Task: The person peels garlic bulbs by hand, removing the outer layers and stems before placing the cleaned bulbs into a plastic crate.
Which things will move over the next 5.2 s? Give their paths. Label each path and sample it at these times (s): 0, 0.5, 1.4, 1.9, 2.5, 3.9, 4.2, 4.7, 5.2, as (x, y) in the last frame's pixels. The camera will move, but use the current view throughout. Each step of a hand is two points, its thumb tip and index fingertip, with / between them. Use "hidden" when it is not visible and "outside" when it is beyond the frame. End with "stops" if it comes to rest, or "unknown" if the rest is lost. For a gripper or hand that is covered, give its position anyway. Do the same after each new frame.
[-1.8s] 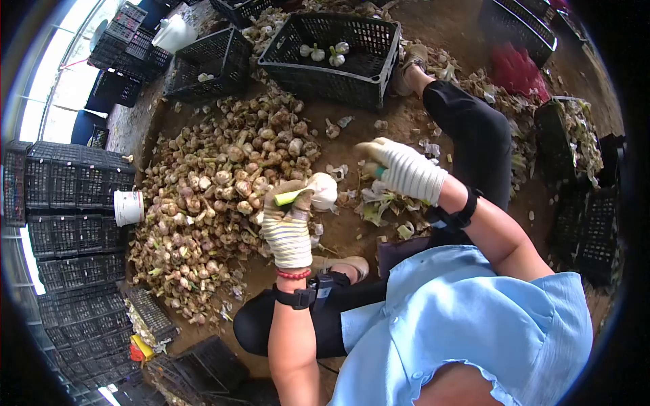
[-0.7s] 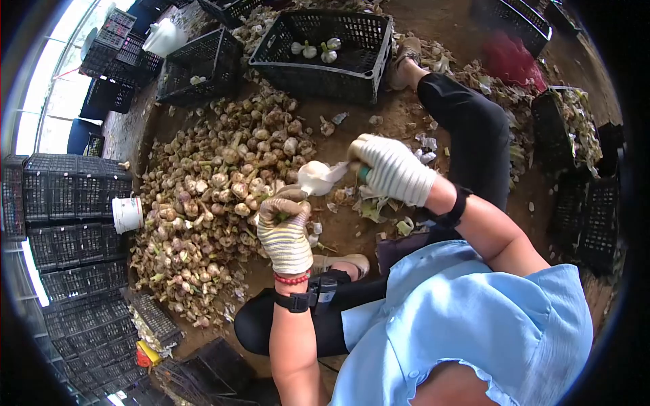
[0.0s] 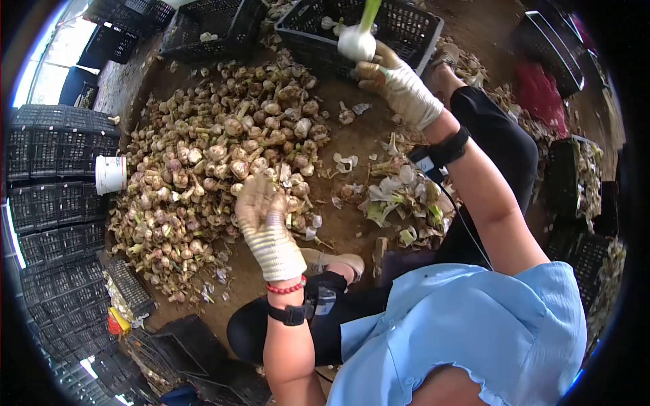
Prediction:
small teal-handled knife: hidden hidden (371, 170) (373, 173) hidden (371, 184) (389, 162) (376, 95) (357, 137)
white garlic bulb with green stem: (356, 43) (399, 40) stops
purple-tinged garlic bulb: hidden (302, 126) (320, 172) (314, 173) (332, 185) (336, 171) (334, 174) (354, 86) hidden
left hand: (279, 196)/(251, 179) (283, 185)/(276, 175) (346, 200)/(324, 180) (312, 198)/(301, 175) (325, 195)/(320, 191) (342, 194)/(343, 186) (334, 196)/(330, 197) (308, 189)/(289, 169) (281, 186)/(275, 178)
right hand: (362, 66)/(357, 44) (327, 133)/(315, 123) (356, 164)/(334, 165) (352, 170)/(343, 170) (406, 163)/(399, 162) (365, 180)/(365, 173) (390, 155)/(391, 151) (350, 91)/(348, 68) (304, 133)/(296, 125)

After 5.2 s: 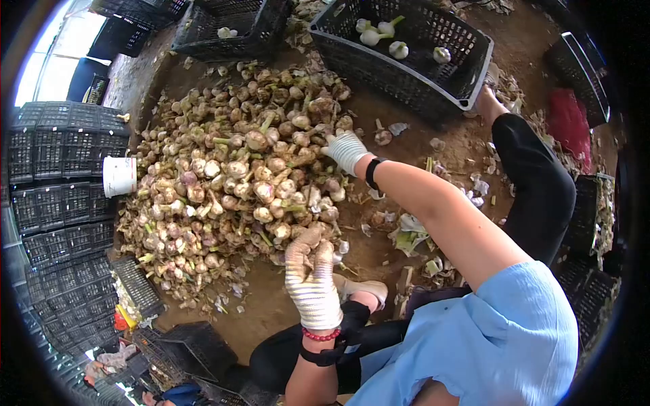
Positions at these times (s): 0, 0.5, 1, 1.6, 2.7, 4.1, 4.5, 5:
small teal-handled knife: (419, 200) (389, 249) (434, 245) (435, 236) hidden hidden hidden (399, 208)
large white garlic bulb with thick stem: hidden (327, 193) (340, 189) (346, 187) (332, 183) (399, 108) (412, 52) (412, 52)
left hand: (325, 245)/(317, 232) (366, 235)/(329, 206) (412, 272)/(378, 238) (417, 265)/(393, 246) (339, 269)/(345, 247) (378, 266)/(375, 247) (373, 260)/(372, 245) (365, 252)/(339, 222)
right hand: (337, 155)/(328, 144) (366, 244)/(362, 192) (414, 254)/(397, 231) (422, 244)/(414, 240) (452, 240)/(448, 221) (439, 173)/(441, 129) (335, 181)/(335, 162) (381, 218)/(367, 209)

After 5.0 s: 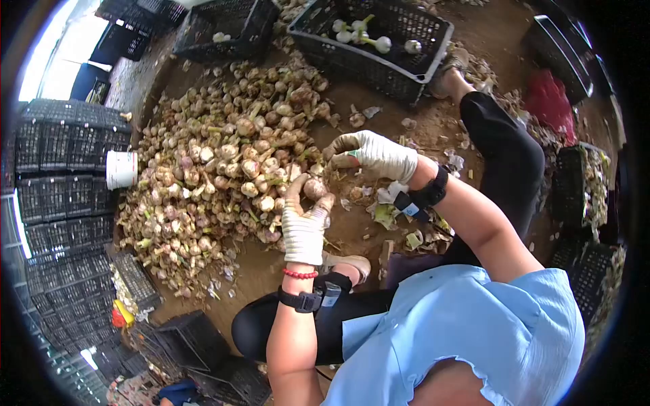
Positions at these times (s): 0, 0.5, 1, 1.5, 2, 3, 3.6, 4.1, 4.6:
small teal-handled knife: (352, 154) (362, 167) (375, 187) (374, 178) (385, 200) (367, 207) (388, 207) hidden hidden
small purple garlic bulb: (315, 189) (355, 191) (335, 202) (330, 195) (330, 211) (349, 194) (347, 184) (251, 56) hidden
left hand: (330, 201)/(306, 175) (371, 205)/(345, 180) (353, 210)/(320, 187) (350, 208)/(318, 178) (310, 192)/(329, 185) (346, 204)/(341, 196) (322, 198)/(322, 189) (272, 195)/(261, 188) (273, 198)/(270, 192)
right hand: (335, 160)/(326, 159) (428, 171)/(411, 152) (356, 193)/(332, 174) (349, 182)/(345, 187) (360, 214)/(343, 206) (360, 200)/(363, 183) (384, 197)/(365, 160) (262, 62)/(265, 49) (335, 158)/(328, 146)

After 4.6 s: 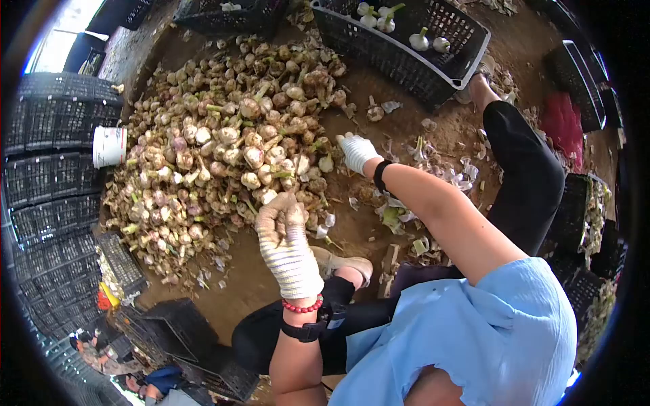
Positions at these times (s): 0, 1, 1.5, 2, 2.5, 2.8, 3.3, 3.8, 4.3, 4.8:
small teal-handled knife: hidden (446, 229) (438, 228) (432, 228) (456, 199) (440, 236) (443, 229) (444, 227) (439, 229) (411, 220)
small pinkish garlic bulb: hidden (387, 227) (361, 220) (380, 225) (370, 223) (393, 236) (381, 234) (382, 229) (387, 231) (383, 212)
left hand: (291, 209)/(287, 200) (385, 226)/(388, 197) (386, 233)/(351, 200) (382, 232)/(388, 207) (399, 241)/(364, 210) (402, 235)/(394, 229) (396, 238)/(366, 217) (401, 239)/(373, 218) (401, 241)/(369, 214) (404, 225)/(394, 214)
right hand: (349, 153)/(342, 139) (438, 238)/(399, 210) (479, 162)/(456, 146) (415, 241)/(399, 209) (448, 193)/(447, 167) (432, 240)/(401, 222) (423, 246)/(399, 231) (423, 236)/(406, 220) (420, 241)/(409, 234) (397, 223)/(387, 211)

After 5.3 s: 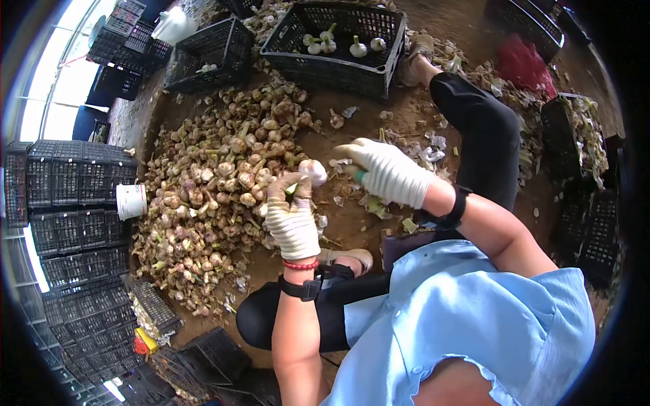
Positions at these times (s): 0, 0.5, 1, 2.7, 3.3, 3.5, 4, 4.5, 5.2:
small teal-handled knife: (357, 175) (345, 166) (343, 193) hidden hidden (298, 152) (329, 153) (330, 165) (347, 187)
small pinkish garlic bulb: (313, 173) (317, 176) (325, 182) (223, 96) (177, 77) hidden hidden hidden hidden
small garlic bulb with pale stem: (336, 121) (336, 121) (336, 121) hidden hidden (281, 151) (297, 173) (295, 181) (314, 178)
left hand: (307, 180)/(300, 177) (304, 195)/(300, 180) (315, 182)/(311, 174) (268, 188)/(257, 181) (274, 185)/(272, 180) (273, 176)/(271, 172) (319, 179)/(287, 160) (317, 188)/(284, 168) (310, 174)/(305, 168)
right hand: (350, 170)/(338, 153) (341, 158)/(342, 149) (336, 196)/(311, 168) (234, 99)/(236, 96) (329, 128)/(326, 122) (286, 157)/(283, 140) (304, 151)/(296, 153) (310, 172)/(306, 171) (337, 186)/(327, 183)

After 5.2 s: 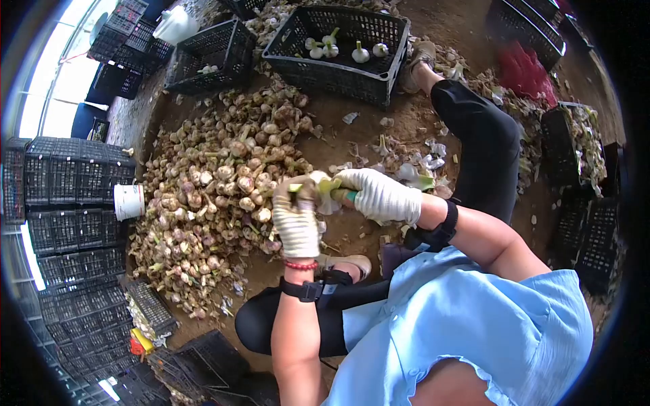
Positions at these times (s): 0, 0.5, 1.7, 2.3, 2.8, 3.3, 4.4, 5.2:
small teal-handled knife: (349, 196) (374, 185) (354, 179) hidden hidden hidden (394, 151) (354, 175)
small garlic bulb with pale stem: (317, 187) (317, 181) (319, 179) (301, 139) hidden hidden hidden hidden
brown-skinned garlic bulb with stem: hidden hidden hidden hidden hidden (295, 152) (310, 185) (322, 192)
left hand: (313, 183)/(307, 177) (301, 188)/(300, 186) (311, 200)/(310, 194) (281, 189)/(268, 177) (272, 194)/(266, 187) (280, 182)/(256, 173) (326, 192)/(298, 175) (334, 197)/(314, 181)
right hand: (339, 195)/(329, 192) (358, 183)/(349, 165) (355, 180)/(342, 161) (287, 139)/(292, 138) (300, 126)/(299, 114) (295, 135)/(286, 150) (379, 149)/(379, 125) (340, 185)/(329, 183)

